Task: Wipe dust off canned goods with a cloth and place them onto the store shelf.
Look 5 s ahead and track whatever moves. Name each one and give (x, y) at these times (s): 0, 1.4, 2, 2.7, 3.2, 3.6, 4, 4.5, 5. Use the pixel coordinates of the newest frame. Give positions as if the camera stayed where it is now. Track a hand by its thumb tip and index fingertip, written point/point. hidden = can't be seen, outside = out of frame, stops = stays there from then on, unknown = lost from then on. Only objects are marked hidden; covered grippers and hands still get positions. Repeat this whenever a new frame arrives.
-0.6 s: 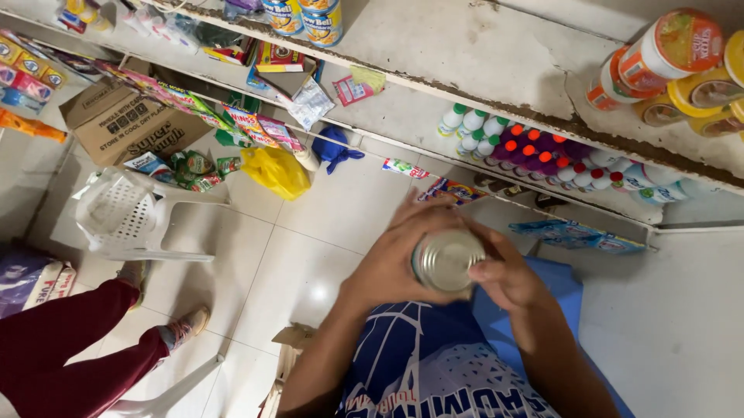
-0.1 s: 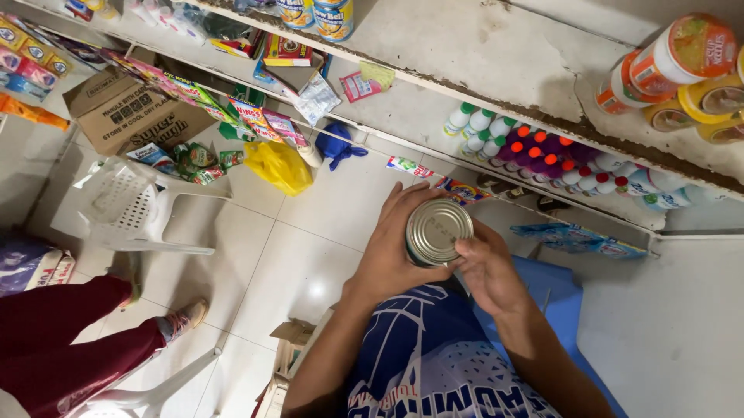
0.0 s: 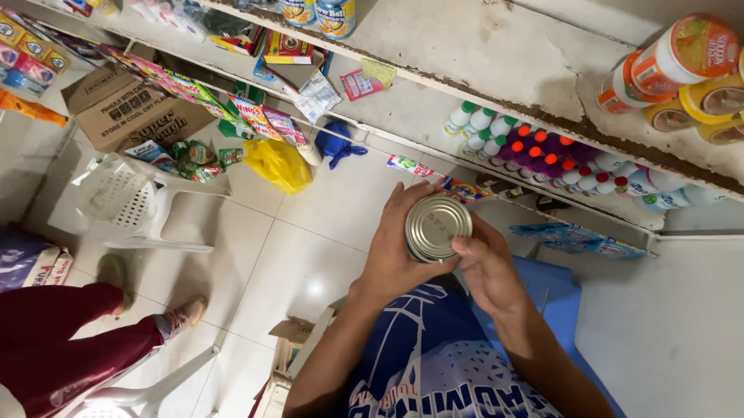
tin can with yellow and orange label: (437, 229) (451, 226) (449, 222) (439, 227) (435, 227) (444, 237) (451, 245) (443, 247) (442, 256)
teal and grey cloth: hidden (414, 241) (410, 240) (406, 240) (397, 234) hidden hidden hidden hidden
left hand: (465, 256)/(432, 186) (471, 272)/(448, 184) (479, 262)/(450, 177) (473, 268)/(440, 181) (466, 280)/(424, 187) (471, 296)/(453, 191) (470, 303)/(464, 199) (471, 290)/(453, 203) (463, 289)/(456, 215)
right hand: (456, 237)/(439, 219) (479, 234)/(451, 225) (468, 232)/(450, 213) (462, 244)/(440, 218) (441, 275)/(443, 218) (439, 273)/(447, 216) (447, 276)/(459, 211) (475, 292)/(449, 213) (458, 267)/(444, 237)

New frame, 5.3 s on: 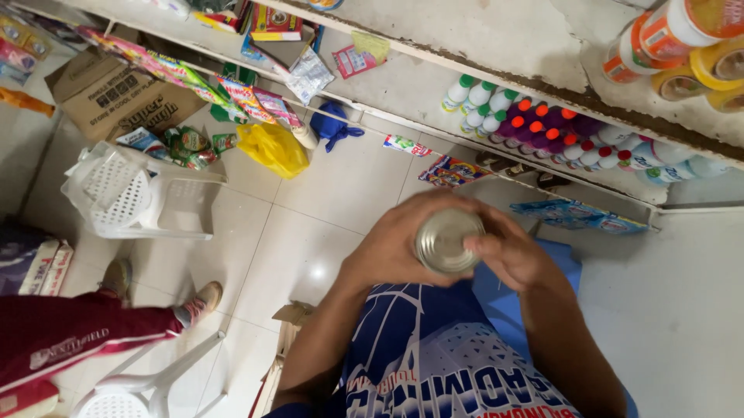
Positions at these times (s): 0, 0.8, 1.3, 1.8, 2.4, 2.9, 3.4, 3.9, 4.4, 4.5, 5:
tin can with yellow and orange label: (449, 242) (438, 213) (448, 255) (452, 241) (471, 245) (469, 215) (483, 220) (514, 209) (508, 196) (499, 195) (480, 219)
teal and grey cloth: hidden hidden hidden hidden (429, 247) (428, 230) (455, 246) (444, 242) (433, 251) (420, 236) (456, 257)
left hand: (463, 278)/(463, 203) (474, 242)/(443, 175) (459, 297)/(474, 221) (467, 280)/(471, 202) (468, 287)/(472, 206) (472, 252)/(455, 180) (442, 226)/(449, 160) (436, 248)/(474, 188) (400, 250)/(449, 179) (385, 249)/(430, 165) (473, 269)/(472, 162)
right hand: (461, 238)/(443, 206) (451, 223)/(443, 189) (459, 265)/(448, 228) (464, 247)/(450, 215) (503, 240)/(472, 230) (456, 257)/(480, 184) (471, 255)/(512, 187) (492, 249)/(549, 187) (490, 235)/(546, 173) (484, 232)/(542, 170) (455, 246)/(500, 184)

